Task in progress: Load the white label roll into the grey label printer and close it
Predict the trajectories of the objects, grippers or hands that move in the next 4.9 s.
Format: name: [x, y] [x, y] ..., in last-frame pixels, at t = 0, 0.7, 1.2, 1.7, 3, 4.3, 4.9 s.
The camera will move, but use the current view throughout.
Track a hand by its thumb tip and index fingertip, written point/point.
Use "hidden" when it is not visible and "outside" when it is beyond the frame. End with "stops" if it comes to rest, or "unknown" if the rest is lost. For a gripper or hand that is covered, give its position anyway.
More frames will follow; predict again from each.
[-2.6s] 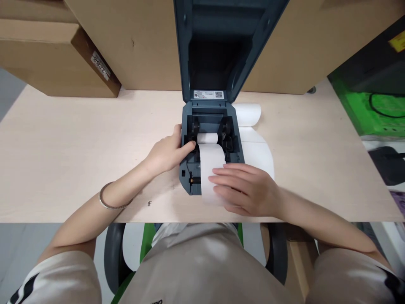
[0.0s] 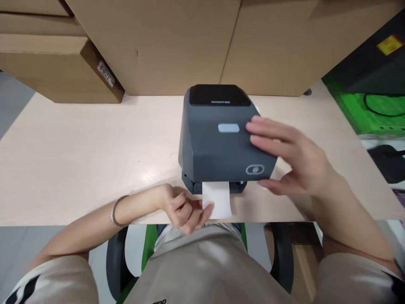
grey label printer lid: [223, 131] [216, 145] [217, 146] [218, 145] hidden [219, 42] [219, 42]
small white paper roll: hidden hidden hidden hidden [210, 142] [278, 112] [275, 119]
right hand: [254, 179]/[251, 136] [237, 199]/[231, 173] [249, 204]/[239, 172] [258, 196]/[251, 167] [223, 132]/[215, 131] [287, 109]/[280, 105] [284, 97]/[276, 86]

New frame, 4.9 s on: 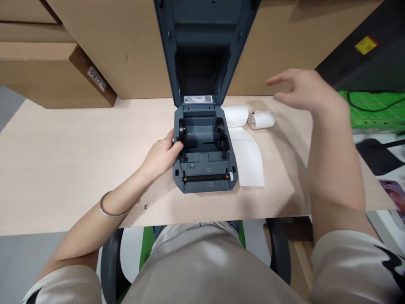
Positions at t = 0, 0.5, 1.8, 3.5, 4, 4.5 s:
grey label printer lid: [202, 46] [202, 46] [202, 46] hidden [222, 54] [211, 139]
large white label roll: [235, 116] hidden [201, 134] [201, 133] [201, 133] hidden
left hand: [180, 142]/[184, 131] [180, 142]/[186, 132] [179, 143]/[184, 133] [193, 193]/[211, 197] [163, 181]/[153, 142] [165, 211]/[182, 161]

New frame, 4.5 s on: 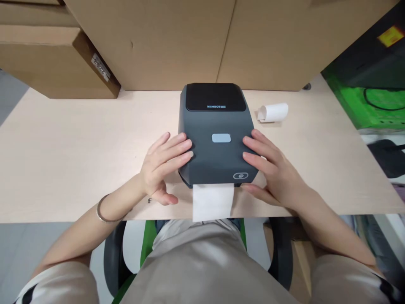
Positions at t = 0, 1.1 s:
left hand: [170, 205]/[188, 156] [185, 194]/[202, 170]

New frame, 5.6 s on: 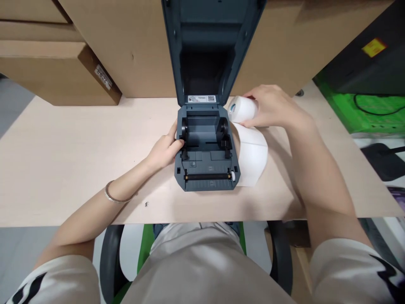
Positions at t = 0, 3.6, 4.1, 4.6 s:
right hand: [240, 123]/[239, 106] [227, 190]/[216, 187] [214, 199]/[218, 194] [216, 199]/[204, 185]

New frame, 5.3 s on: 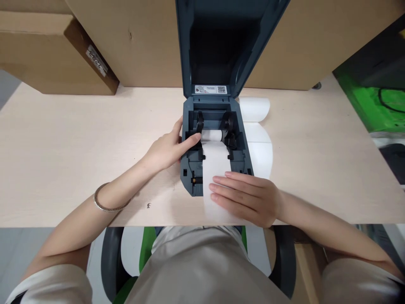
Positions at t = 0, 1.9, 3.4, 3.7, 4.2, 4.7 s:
grey label printer lid: [221, 41] [220, 140] [223, 139] [254, 57] [234, 111] [249, 11]
right hand: [223, 206]/[211, 196] [237, 193]/[229, 169] unknown

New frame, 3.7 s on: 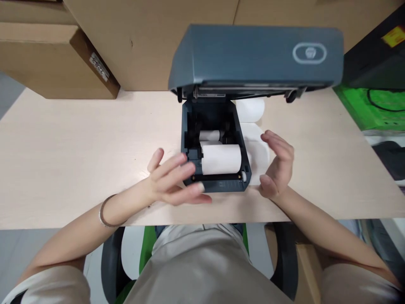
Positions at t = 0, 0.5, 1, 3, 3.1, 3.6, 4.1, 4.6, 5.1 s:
grey label printer lid: [247, 61] [231, 111] [241, 21] [219, 31] stops
small white paper roll: [210, 138] [210, 138] [210, 139] hidden [276, 119] stops
large white label roll: [250, 110] [250, 110] [250, 110] [250, 110] [250, 110] [250, 110] [272, 102] [219, 119] [208, 128]
right hand: [262, 180]/[271, 146] [264, 147]/[278, 129] [229, 162]/[220, 153] unknown

